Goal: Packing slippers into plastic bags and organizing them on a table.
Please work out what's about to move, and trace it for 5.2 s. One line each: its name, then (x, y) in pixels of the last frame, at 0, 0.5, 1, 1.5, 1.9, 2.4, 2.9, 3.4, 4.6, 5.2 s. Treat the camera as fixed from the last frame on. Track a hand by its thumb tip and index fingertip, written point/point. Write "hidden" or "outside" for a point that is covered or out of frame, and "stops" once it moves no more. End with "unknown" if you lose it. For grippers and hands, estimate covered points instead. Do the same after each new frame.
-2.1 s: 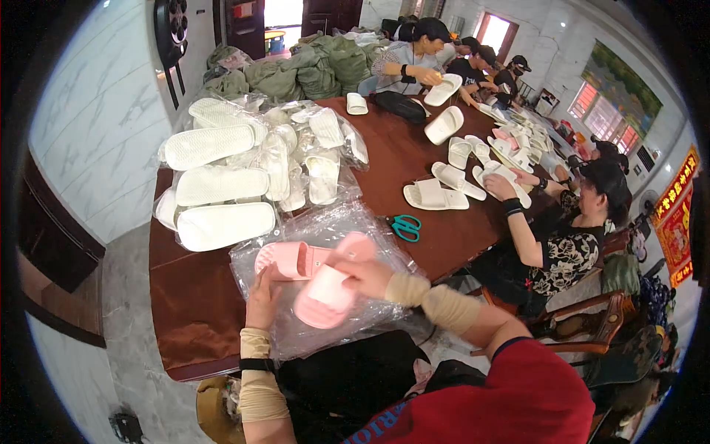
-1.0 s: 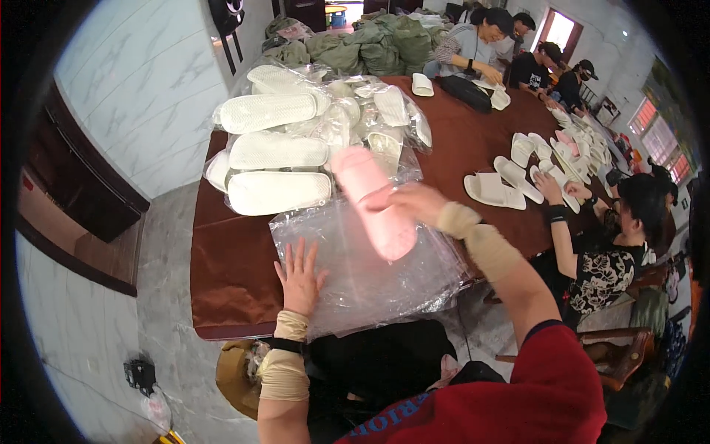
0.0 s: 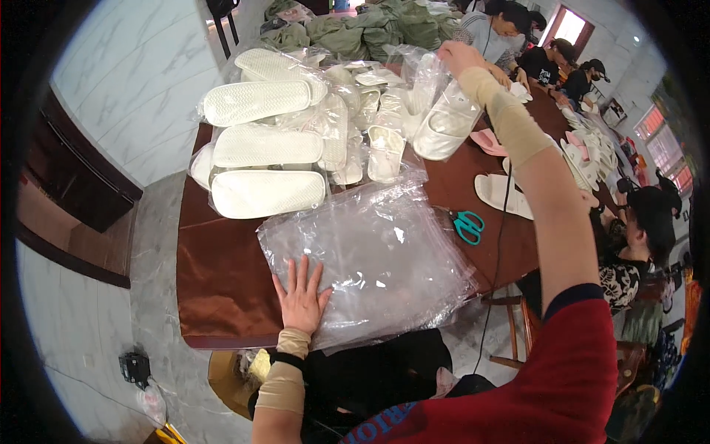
white slipper: (447, 122) (360, 283) (362, 278) (362, 278) (362, 278) (350, 281) (365, 284) (359, 278) (449, 276) (364, 282)
white slipper: (423, 98) (334, 230) (335, 236) (335, 236) (335, 236) (335, 236) (347, 242) (348, 235) (447, 241) (353, 240)
clear plastic bag: (437, 102) (362, 252) (367, 255) (366, 254) (364, 255) (354, 257) (361, 262) (359, 257) (344, 256) (371, 264)
left hand: (330, 290)/(319, 264) (325, 287)/(319, 264) (322, 285)/(321, 262) (321, 288)/(318, 264) (322, 288)/(319, 264) (327, 288)/(321, 264) (320, 285)/(309, 259) (304, 268)/(295, 258) (272, 263)/(273, 270) (281, 263)/(272, 258)
right hand: (441, 55)/(441, 52) (435, 202)/(432, 206) (455, 227)/(463, 208) (437, 207)/(420, 214) (403, 255)/(381, 239) (356, 268)/(336, 248) (367, 266)/(357, 258) (364, 258)/(354, 248) (451, 245)/(452, 244) (361, 251)/(359, 246)

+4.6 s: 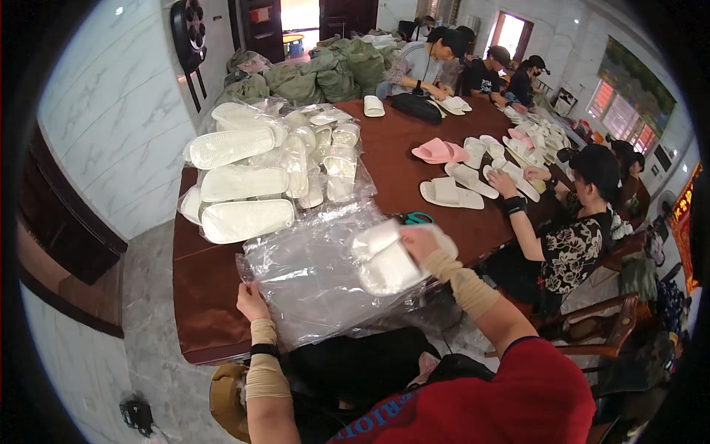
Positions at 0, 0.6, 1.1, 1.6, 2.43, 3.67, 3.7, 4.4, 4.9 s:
white slipper: (404, 265) (331, 281) (330, 281) (334, 278) (334, 278) (358, 265) (360, 262) (321, 247) (421, 168)
white slipper: (397, 238) (318, 250) (316, 250) (316, 250) (316, 250) (307, 253) (302, 255) (314, 256) (416, 183)
clear plastic bag: (316, 272) (340, 274) (334, 274) stops
teal scissors: (415, 219) (415, 219) (411, 223) (408, 227) (362, 250) (409, 229) stops
left hand: (254, 281)/(256, 287) (261, 278)/(254, 275) (315, 278)/(314, 269) (341, 272)/(335, 269) (323, 263)/(321, 263) (284, 273)/(279, 265) (285, 273)/(279, 265) (272, 273)/(269, 264) (313, 306)/(308, 288)
right hand: (400, 240)/(403, 240) (326, 258)/(324, 255) (399, 221)/(395, 211) (418, 233)/(418, 214) (354, 240)/(342, 259) (359, 266)/(359, 257) (362, 266)/(362, 256) (333, 254)/(329, 245) (382, 175)/(383, 166)

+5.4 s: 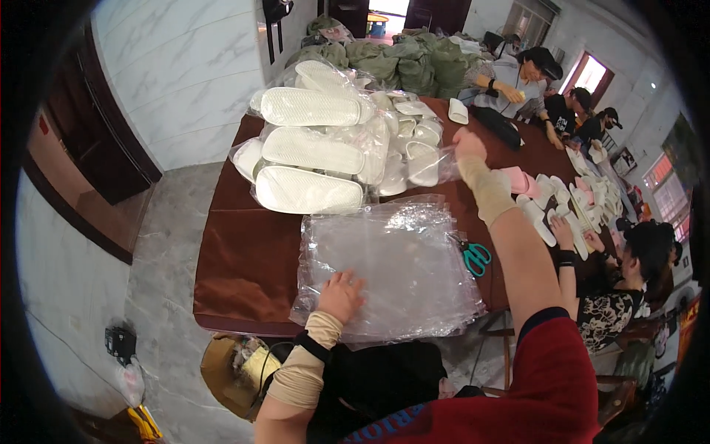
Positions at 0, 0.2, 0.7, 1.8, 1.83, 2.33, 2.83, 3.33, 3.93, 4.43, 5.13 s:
clear plastic bag: (428, 164) (442, 145) (415, 170) (397, 277) (399, 278) (382, 274) (374, 276) (381, 275) (384, 282) stops
white slipper: (422, 169) (428, 164) (398, 225) (390, 302) (390, 302) (390, 302) (362, 286) (413, 267) (383, 285) (509, 238) (374, 283)
white slipper: hidden (442, 136) (433, 175) (394, 255) (394, 255) (394, 255) (367, 245) (430, 235) (382, 249) (524, 205) (388, 255)
left hand: (363, 301)/(364, 281) (365, 295)/(365, 277) (374, 267)/(350, 231) (345, 276)/(336, 261) (344, 275)/(336, 261) (311, 271)/(313, 254) (320, 272)/(316, 254) (314, 267)/(318, 259) (331, 273)/(328, 253) (332, 279)/(328, 260) (320, 264)/(319, 249)
right hand: (461, 139)/(459, 140) (488, 90)/(482, 89) (461, 26)/(456, 22) (454, 273)/(457, 272) (453, 274)/(455, 270) (457, 268)/(452, 263) (382, 278)/(364, 254) (424, 253)/(424, 243) (387, 262)/(380, 252) (520, 225)/(525, 223) (404, 255)/(399, 253)

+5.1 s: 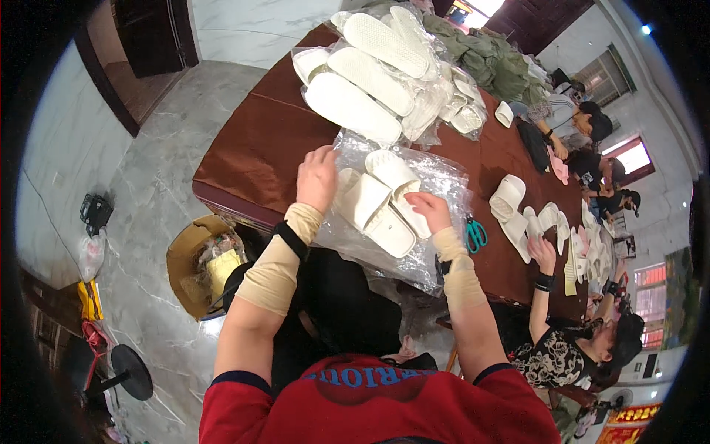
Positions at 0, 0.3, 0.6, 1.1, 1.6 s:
teal scissors: (474, 232) (474, 232) (467, 229) (474, 246) (407, 211)
left hand: (336, 172)/(340, 158) (387, 222)/(393, 211) (386, 217)/(386, 215) (385, 203)/(387, 203) (386, 199)/(387, 203)
right hand: (412, 198)/(407, 197) (427, 205)/(418, 200) (470, 238)/(478, 224) (468, 251)/(481, 233) (410, 222)/(422, 197)

